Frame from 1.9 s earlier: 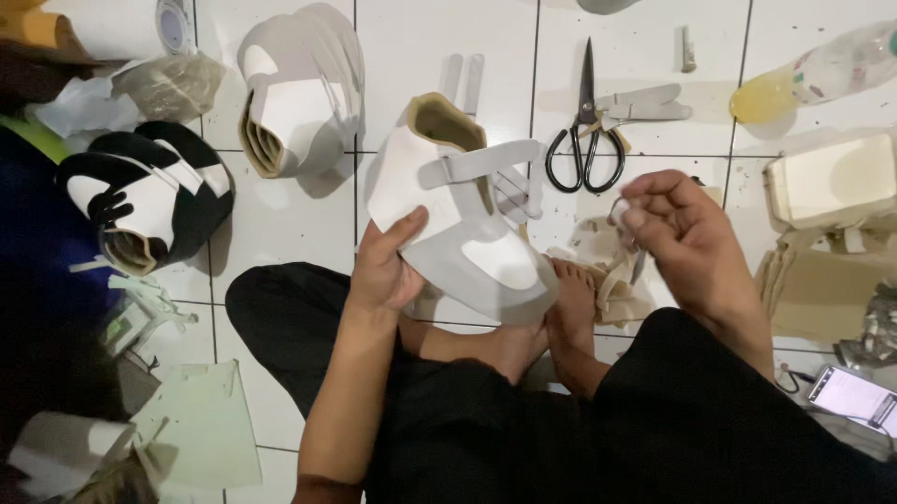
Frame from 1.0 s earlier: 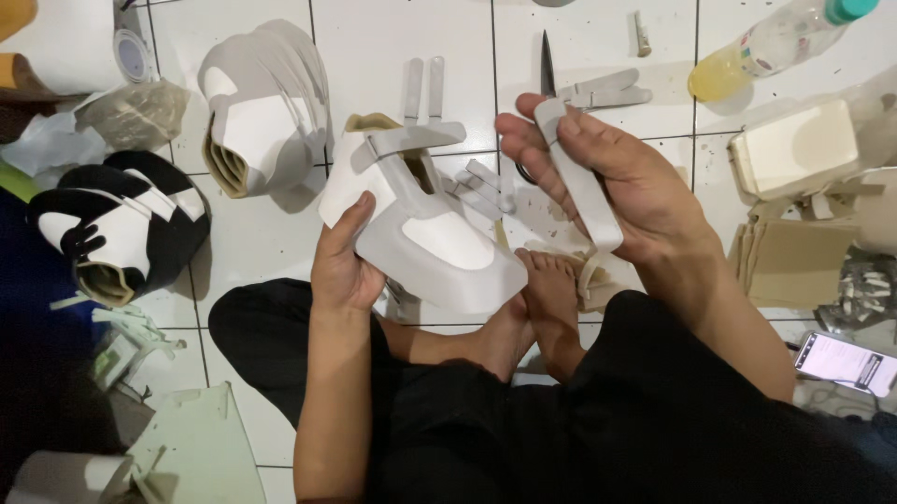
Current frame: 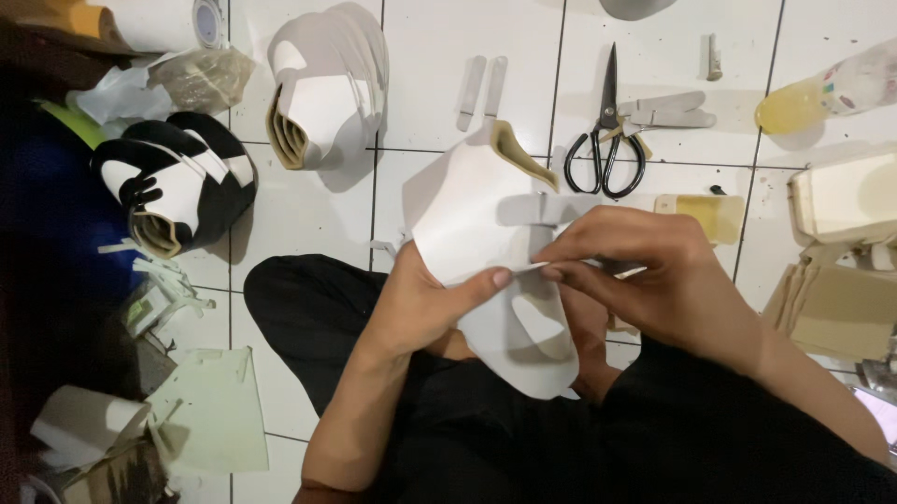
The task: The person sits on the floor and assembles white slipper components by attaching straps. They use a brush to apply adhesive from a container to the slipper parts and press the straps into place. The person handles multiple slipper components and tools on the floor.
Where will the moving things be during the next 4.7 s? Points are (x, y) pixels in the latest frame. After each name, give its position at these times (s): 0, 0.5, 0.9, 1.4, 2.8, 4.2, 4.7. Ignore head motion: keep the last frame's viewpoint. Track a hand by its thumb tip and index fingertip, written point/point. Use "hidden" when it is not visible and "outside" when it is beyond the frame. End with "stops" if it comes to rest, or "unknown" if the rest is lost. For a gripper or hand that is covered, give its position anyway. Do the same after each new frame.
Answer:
white and grey shoe upper: (491, 252) (502, 287) (508, 279) (501, 263) (514, 272) (486, 262) (499, 264)
grey strap with buckle: (568, 265) (580, 280) (595, 272) (587, 274) (597, 272) (575, 261) (561, 246)
left hand: (505, 281)/(499, 230) (526, 265)/(513, 211) (500, 262)/(509, 212) (515, 285)/(527, 261) (526, 284)/(511, 241) (527, 273)/(490, 219) (496, 261)/(477, 195)
right hand: (552, 288)/(538, 269) (558, 295)/(544, 290) (572, 290)/(565, 281) (561, 294)/(561, 277) (575, 302)/(575, 276) (554, 285)/(557, 267) (587, 257)/(589, 228)

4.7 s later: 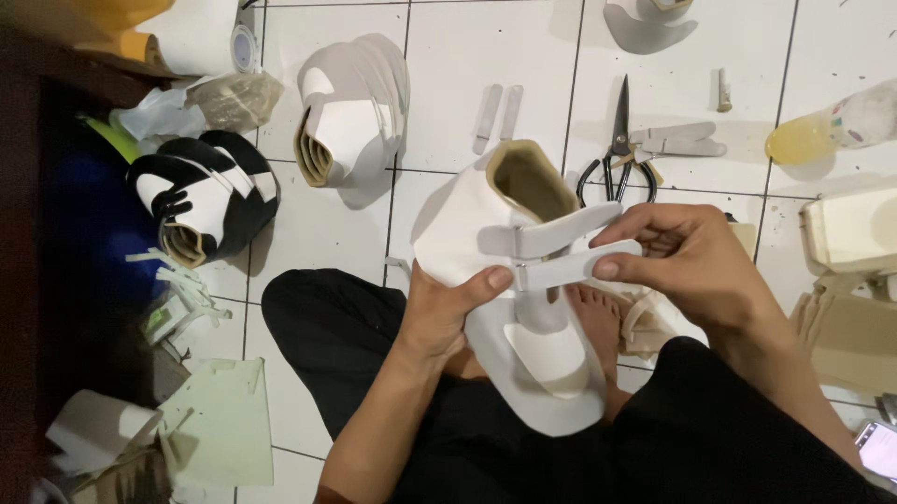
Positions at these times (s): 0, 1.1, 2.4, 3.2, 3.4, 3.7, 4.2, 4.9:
white and grey shoe upper: (516, 280) (519, 274) (505, 253) stops
grey strap with buckle: (572, 267) (554, 279) (655, 262) (656, 279) (578, 266) (534, 244) (541, 265) (560, 292)
small glue brush: (723, 90) (723, 90) (723, 90) (723, 90) (723, 90) (730, 86) (722, 89) (615, 272)
left hand: (510, 280)/(492, 217) (484, 307)/(477, 264) (491, 219)/(481, 208) (528, 285)/(492, 257) (587, 243)/(602, 246) (538, 214)/(551, 218) (555, 249)/(545, 248) (591, 261)/(593, 252)
right hand: (598, 279)/(599, 251) (589, 275)/(581, 252) (644, 272)/(674, 243) (631, 281)/(670, 270) (593, 317)/(581, 286) (710, 87)/(729, 77) (712, 101)/(717, 96) (612, 272)/(613, 269)

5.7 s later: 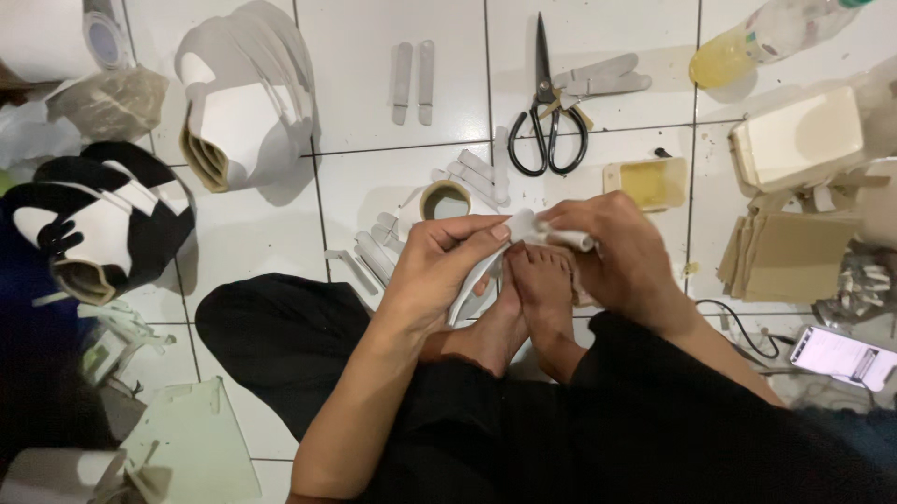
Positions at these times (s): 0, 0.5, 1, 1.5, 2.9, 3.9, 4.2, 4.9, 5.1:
grey strap with buckle: (479, 269) (476, 271) (492, 266) (488, 267) (513, 266) (487, 246) (449, 222) (480, 266) (485, 250)
small glue brush: (563, 237) (578, 240) (671, 179) (659, 174) (589, 240) (693, 204) (599, 230) (568, 211) (568, 211)
left hand: (511, 240)/(516, 228) (508, 238)/(509, 228) (504, 240)/(507, 228) (504, 240)/(507, 231) (542, 241)/(543, 227) (489, 222)/(499, 207) (436, 204)/(437, 197) (472, 241)/(464, 240) (493, 249)/(484, 245)
right hand: (554, 240)/(559, 249) (555, 239)/(552, 236) (659, 189)/(663, 174) (655, 195)/(658, 183) (569, 249)/(563, 233) (678, 210)/(707, 201) (606, 237)/(609, 237) (583, 227)/(567, 230) (493, 255)/(492, 234)

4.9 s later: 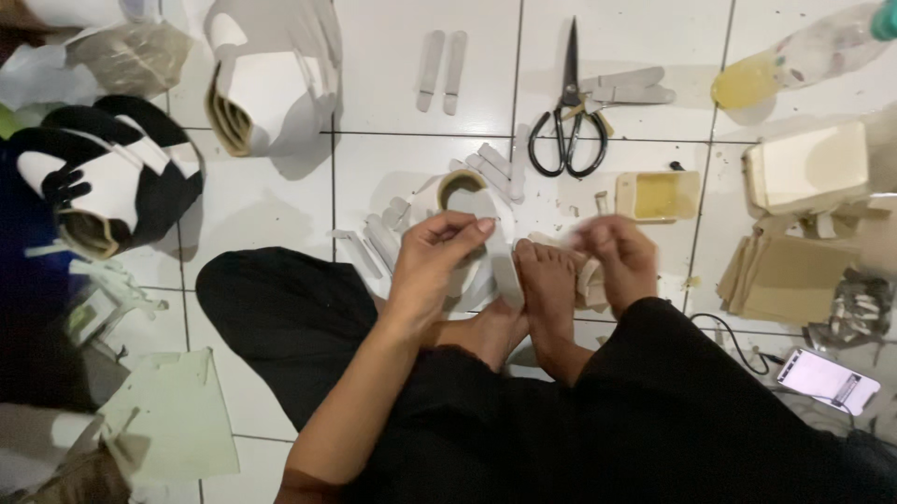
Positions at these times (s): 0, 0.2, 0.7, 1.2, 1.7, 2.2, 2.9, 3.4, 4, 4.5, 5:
white and grey shoe upper: (462, 238) (462, 238) (462, 238) (456, 245) (423, 264) (425, 206) (470, 235) (478, 239) stops
grey strap with buckle: (500, 255) (507, 240) (587, 203) (584, 282) (591, 373) (596, 221) (553, 230) (535, 241) stops
left hand: (496, 229)/(487, 228) (518, 238)/(507, 235) (410, 249)/(402, 237) (413, 224)/(411, 225) (380, 235)/(397, 233) (394, 177)/(438, 166) (451, 215)/(478, 203) (500, 265)/(497, 249) (504, 287)/(502, 242) (504, 274)/(504, 242) (506, 271)/(502, 227)
right hand: (602, 229)/(584, 231) (513, 247)/(513, 226) (588, 205)/(594, 209) (595, 299)/(587, 286) (597, 398)/(590, 372) (592, 232)/(597, 217) (546, 247)/(557, 241) (541, 271)/(550, 232) (542, 275)/(550, 250) (541, 266)/(555, 247) (534, 269)/(550, 247)

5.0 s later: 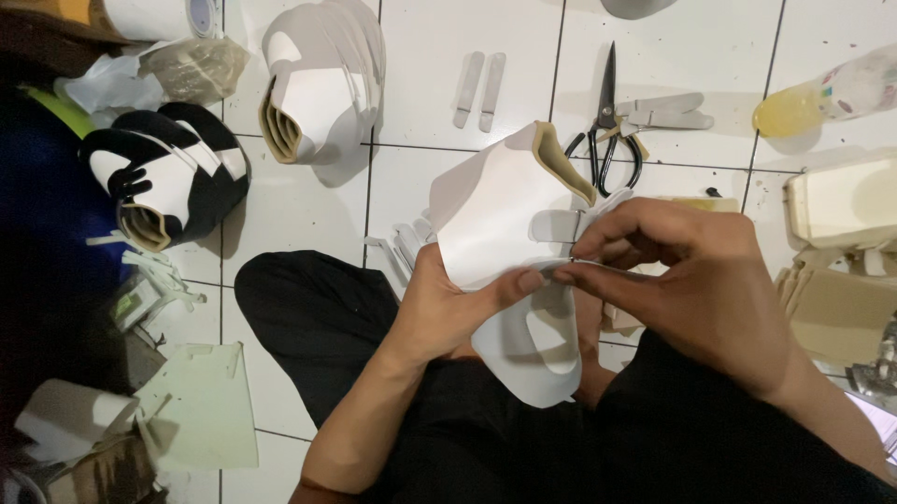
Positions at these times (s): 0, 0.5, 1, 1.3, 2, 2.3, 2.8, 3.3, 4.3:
white and grey shoe upper: (516, 259) (521, 278) (517, 280) (515, 278) (510, 279) (516, 276) (513, 268) (522, 267) (543, 258)
grey strap with buckle: (568, 265) (588, 262) (590, 259) (590, 260) (583, 264) (589, 259) (567, 252) (564, 276) (581, 300)
left hand: (535, 286)/(532, 243) (526, 263)/(520, 227) (523, 266)/(504, 232) (518, 266)/(504, 223) (527, 264)/(504, 220) (526, 262)/(510, 208) (495, 253)/(499, 205) (498, 326)/(500, 262) (558, 306)/(574, 259)
right hand: (563, 286)/(579, 265) (602, 277)/(600, 247) (590, 272)/(605, 255) (587, 273)/(601, 258) (589, 280)/(593, 259) (598, 279)/(596, 250) (611, 259)/(616, 243) (587, 282)/(588, 257) (591, 286)/(602, 284)

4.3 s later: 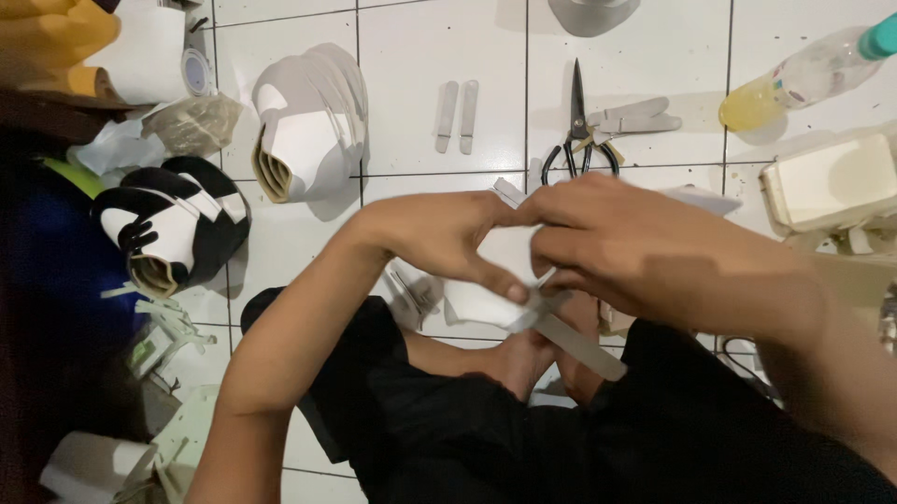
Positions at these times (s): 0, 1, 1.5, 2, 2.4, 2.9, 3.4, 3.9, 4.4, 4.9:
white and grey shoe upper: (512, 266) (520, 219) (519, 219) (505, 222) (497, 199) (486, 175) (485, 203) (496, 216) (501, 226) (500, 222)
grey strap with buckle: (549, 301) (542, 276) (533, 270) (523, 268) (543, 252) (542, 228) (520, 227) (526, 231) (525, 238) (534, 230)
left hand: (527, 309)/(545, 265) (504, 302)/(516, 270) (511, 300)/(521, 274) (513, 291)/(527, 260) (501, 261)/(502, 234) (486, 252)/(499, 210) (505, 294)/(509, 227) (507, 282)/(517, 230) (504, 292)/(516, 243) (512, 287)/(522, 241)
right hand: (556, 288)/(566, 284) (539, 302)/(556, 290) (540, 294)/(545, 279) (539, 336)/(515, 272) (597, 250)/(580, 230) (775, 218)/(709, 190) (572, 280)/(580, 222) (559, 285)/(567, 265) (551, 300)/(565, 278) (542, 289)/(538, 279)

